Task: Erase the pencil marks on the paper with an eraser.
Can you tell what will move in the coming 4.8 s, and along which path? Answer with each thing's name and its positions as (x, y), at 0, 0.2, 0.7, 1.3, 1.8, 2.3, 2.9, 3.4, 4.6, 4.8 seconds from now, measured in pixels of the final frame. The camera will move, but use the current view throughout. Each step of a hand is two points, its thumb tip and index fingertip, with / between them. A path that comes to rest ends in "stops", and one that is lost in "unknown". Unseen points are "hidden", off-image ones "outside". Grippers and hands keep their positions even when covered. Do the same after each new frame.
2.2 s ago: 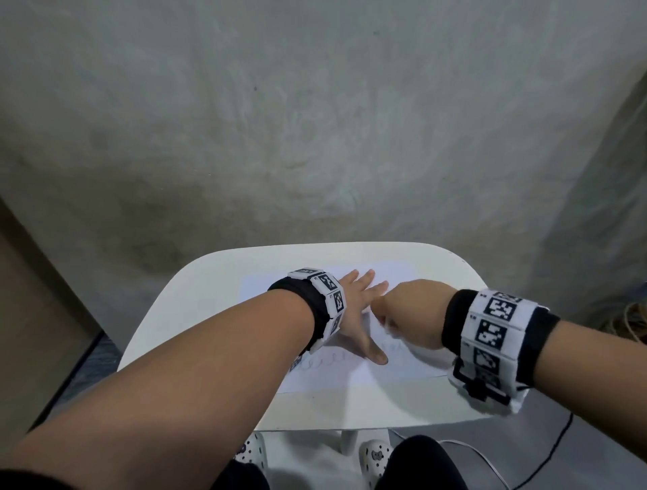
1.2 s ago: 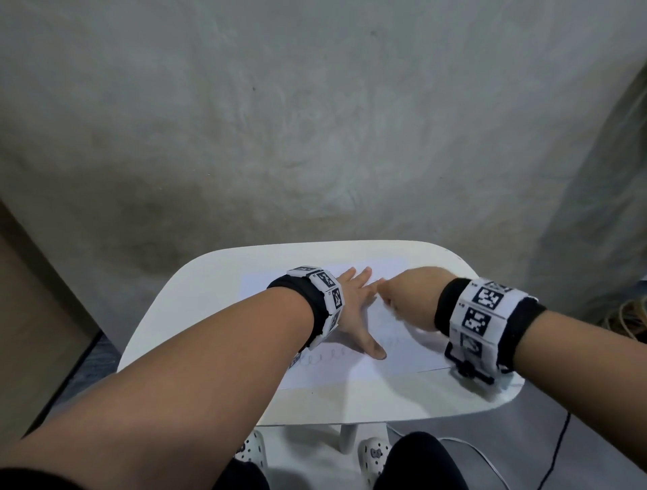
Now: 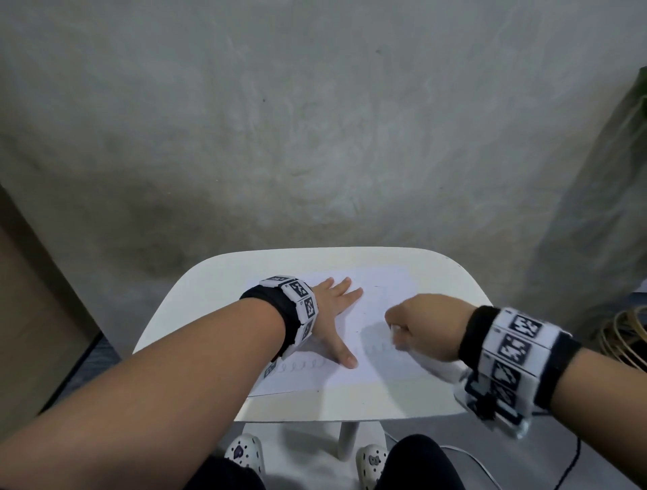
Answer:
small white eraser: (393, 334) (396, 330) (382, 325) (387, 332) (384, 335) (384, 344) (359, 325) (360, 323) (355, 353) (342, 336)
left hand: (349, 366)/(360, 287) (350, 365)/(359, 287) (348, 365)/(358, 288) (352, 367)/(361, 288) (352, 367)/(361, 289) (354, 367)/(362, 289) (354, 368)/(365, 293) (347, 371)/(360, 295) (327, 381)/(348, 297) (327, 381)/(352, 303)
right hand: (399, 331)/(411, 338) (395, 336)/(400, 333) (384, 332)/(389, 332) (390, 340)/(393, 338) (387, 343)/(397, 339) (390, 352)/(397, 349) (360, 335)/(365, 339) (363, 324)/(369, 331) (364, 355)/(370, 355) (348, 348)/(344, 342)

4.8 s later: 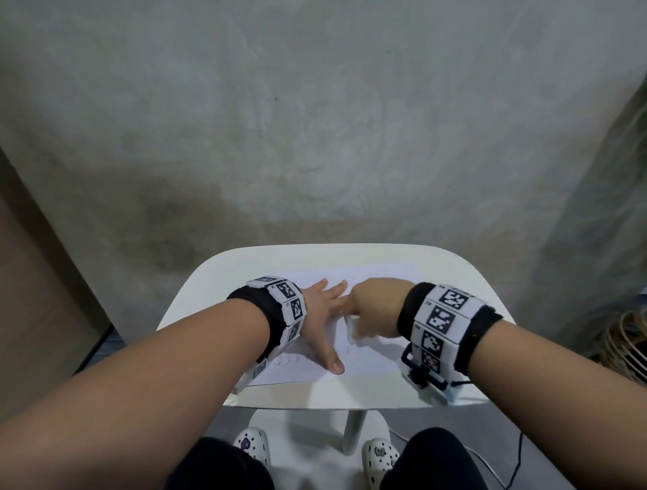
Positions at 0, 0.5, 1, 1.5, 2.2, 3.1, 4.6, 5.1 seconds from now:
small white eraser: (352, 326) (342, 331) (343, 338) (354, 348) hidden (349, 340) hidden hidden
left hand: (336, 370)/(361, 296) (339, 370)/(360, 303) (339, 370)/(360, 307) (338, 369)/(360, 295) (319, 373)/(345, 292) (322, 370)/(345, 291) (280, 377)/(300, 292) (279, 379)/(299, 293)
right hand: (357, 337)/(353, 333) (343, 338)/(339, 333) (347, 346)/(345, 341) (358, 355)/(362, 353) (368, 335)/(368, 330) (347, 334)/(354, 330) (339, 345)/(336, 348) (339, 333)/(341, 334)

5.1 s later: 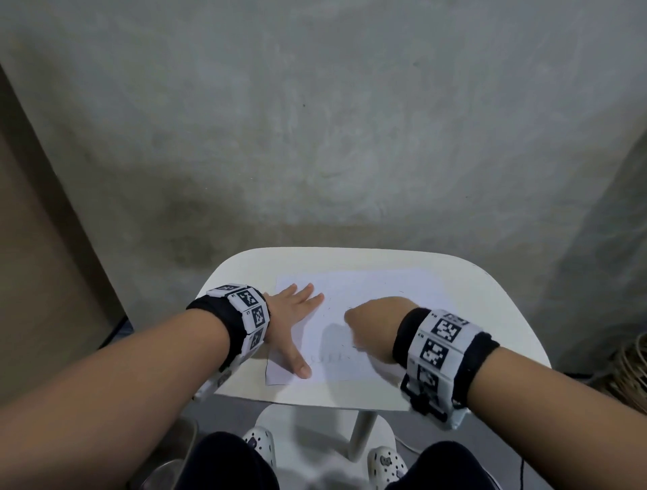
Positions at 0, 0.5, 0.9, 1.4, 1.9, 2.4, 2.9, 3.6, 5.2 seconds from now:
small white eraser: hidden (366, 301) (353, 296) (334, 330) (334, 359) (331, 360) (327, 357) (323, 352) hidden
left hand: (300, 377)/(320, 294) (298, 375)/(319, 294) (299, 375)/(319, 293) (300, 375)/(319, 292) (300, 375)/(319, 292) (300, 375)/(319, 292) (302, 375)/(320, 293) (302, 374)/(319, 291) (288, 384)/(312, 300)
right hand: (361, 335)/(363, 336) (365, 303)/(369, 310) (354, 296)/(358, 299) (340, 329)/(341, 328) (338, 352)/(337, 350) (336, 350)/(335, 346) (330, 341)/(334, 340) (323, 348)/(321, 336) (321, 340)/(317, 328)

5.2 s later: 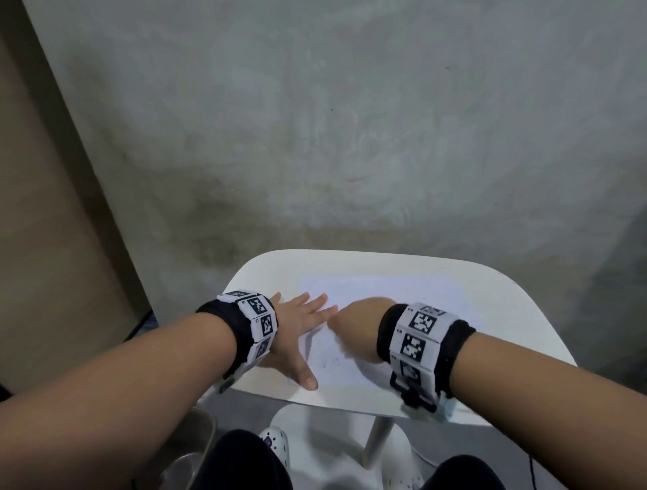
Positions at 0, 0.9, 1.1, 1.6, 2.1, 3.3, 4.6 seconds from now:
small white eraser: hidden (319, 370) (326, 362) (340, 346) (330, 351) (329, 343) (321, 361)
right hand: (344, 344)/(340, 332) (328, 355)/(320, 335) unknown

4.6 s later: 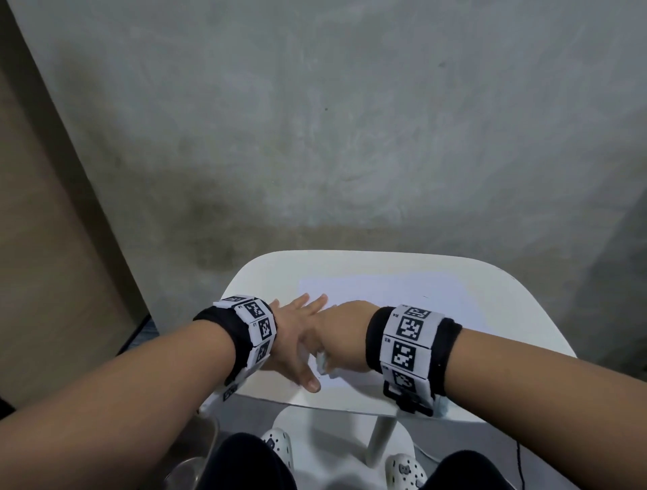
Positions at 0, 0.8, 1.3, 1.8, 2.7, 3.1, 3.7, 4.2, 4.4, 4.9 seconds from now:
small white eraser: (322, 362) (338, 363) (349, 363) (345, 297) (337, 296) (338, 321) (338, 362) (316, 360) (356, 362) (334, 334)

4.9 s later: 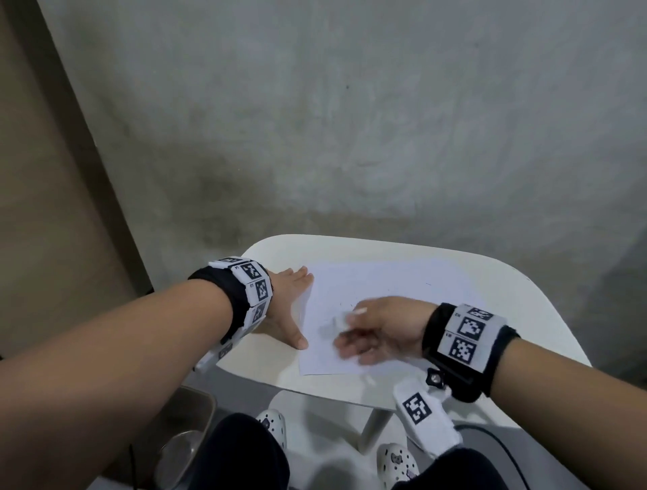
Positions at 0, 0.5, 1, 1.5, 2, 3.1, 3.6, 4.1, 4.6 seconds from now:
small white eraser: (342, 323) (393, 249) (416, 307) (422, 331) hidden (431, 328) (410, 305) (404, 310) (392, 324)
white sheet of paper: (392, 316) (389, 318) (384, 319) (382, 319) (382, 319) (374, 323) stops
left hand: (302, 344)/(310, 269) (301, 345)/(309, 271) (341, 355)/(357, 277) (336, 362)/(356, 281) (338, 368)/(356, 282) (375, 358)/(391, 281) (373, 362)/(387, 279) (375, 363)/(389, 280) (374, 359)/(391, 288)
right hand: (342, 317)/(343, 322) (390, 247)/(394, 251) (403, 310)/(404, 313) (419, 343)/(422, 338) (419, 337)/(425, 333) (442, 324)/(433, 329) (417, 303)/(415, 308) (408, 304)/(404, 306) (395, 325)/(387, 325)

